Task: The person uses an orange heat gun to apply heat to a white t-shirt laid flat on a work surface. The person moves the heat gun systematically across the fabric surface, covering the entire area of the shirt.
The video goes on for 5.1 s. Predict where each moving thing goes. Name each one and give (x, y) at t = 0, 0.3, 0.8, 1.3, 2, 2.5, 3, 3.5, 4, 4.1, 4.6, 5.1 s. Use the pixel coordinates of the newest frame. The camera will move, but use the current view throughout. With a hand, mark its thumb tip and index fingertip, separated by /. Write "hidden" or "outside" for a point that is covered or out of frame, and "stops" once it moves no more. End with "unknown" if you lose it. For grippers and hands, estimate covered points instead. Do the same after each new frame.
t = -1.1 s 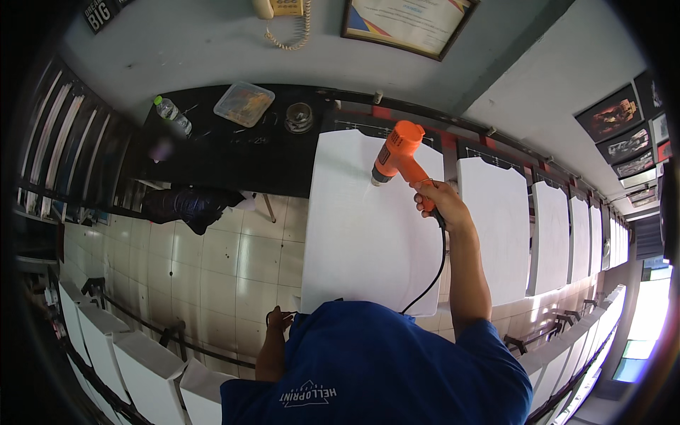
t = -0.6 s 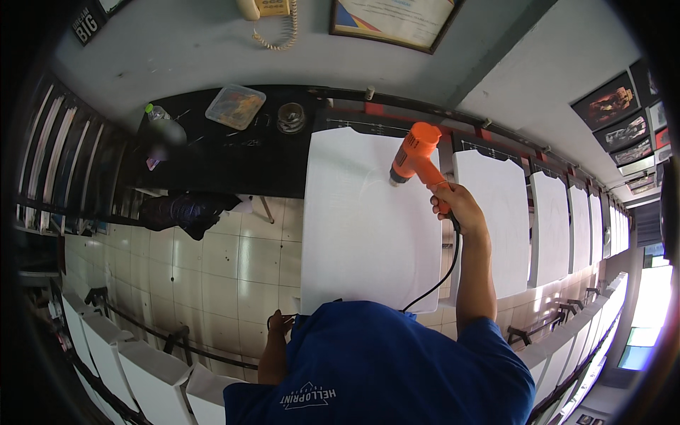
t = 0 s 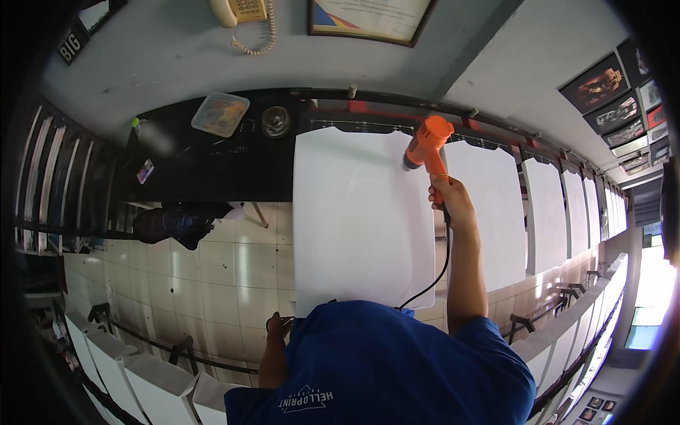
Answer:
orange heat gun with black cord: (429, 149) (430, 157) (426, 174) (434, 191) (358, 186) (323, 219) (386, 201) (390, 206) (411, 214) (437, 218) (341, 228) (444, 230)
left hand: (275, 311)/(281, 315) (275, 309)/(281, 313) (277, 312)/(283, 316) (277, 311)/(281, 314) (277, 312)/(285, 314) (276, 314)/(285, 318) (276, 311)/(283, 315) (277, 306)/(282, 310) (286, 301)/(289, 301) (293, 301)/(289, 299) (283, 283)/(287, 284) (296, 274)/(298, 277)
right hand: (432, 178)/(429, 181) (436, 186)/(434, 192) (433, 206)/(430, 212) (440, 227)/(437, 230) (368, 227)/(370, 230) (358, 247)/(361, 251) (405, 241)/(401, 242) (401, 248)/(397, 251) (419, 256)/(416, 259) (442, 256)/(438, 260) (360, 270)/(359, 271) (447, 265)/(443, 267)

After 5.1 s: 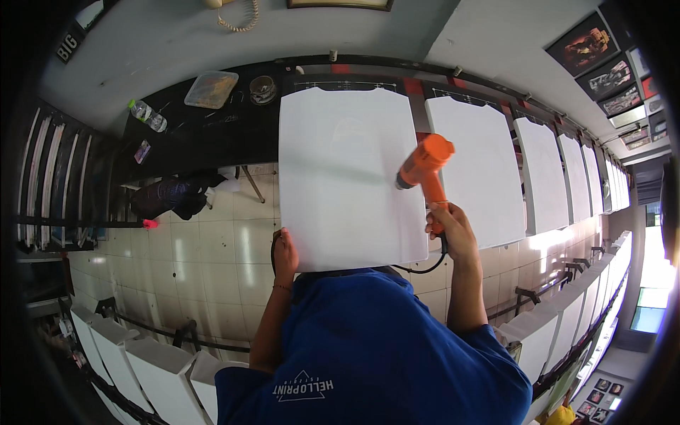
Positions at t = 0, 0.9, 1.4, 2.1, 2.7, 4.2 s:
orange heat gun with black cord: (426, 168) (358, 179) (415, 181) (398, 187) (328, 198) (373, 212)
left hand: (285, 230)/(289, 236) (280, 228)/(284, 235) (282, 227)/(285, 235) (275, 232)/(276, 231) (265, 242)/(267, 232) (268, 237)/(271, 232)
right hand: (433, 203)/(430, 209) (380, 218)/(380, 222) (429, 220)/(425, 224) (418, 229)/(413, 231) (357, 235)/(356, 239) (405, 248)/(405, 250)

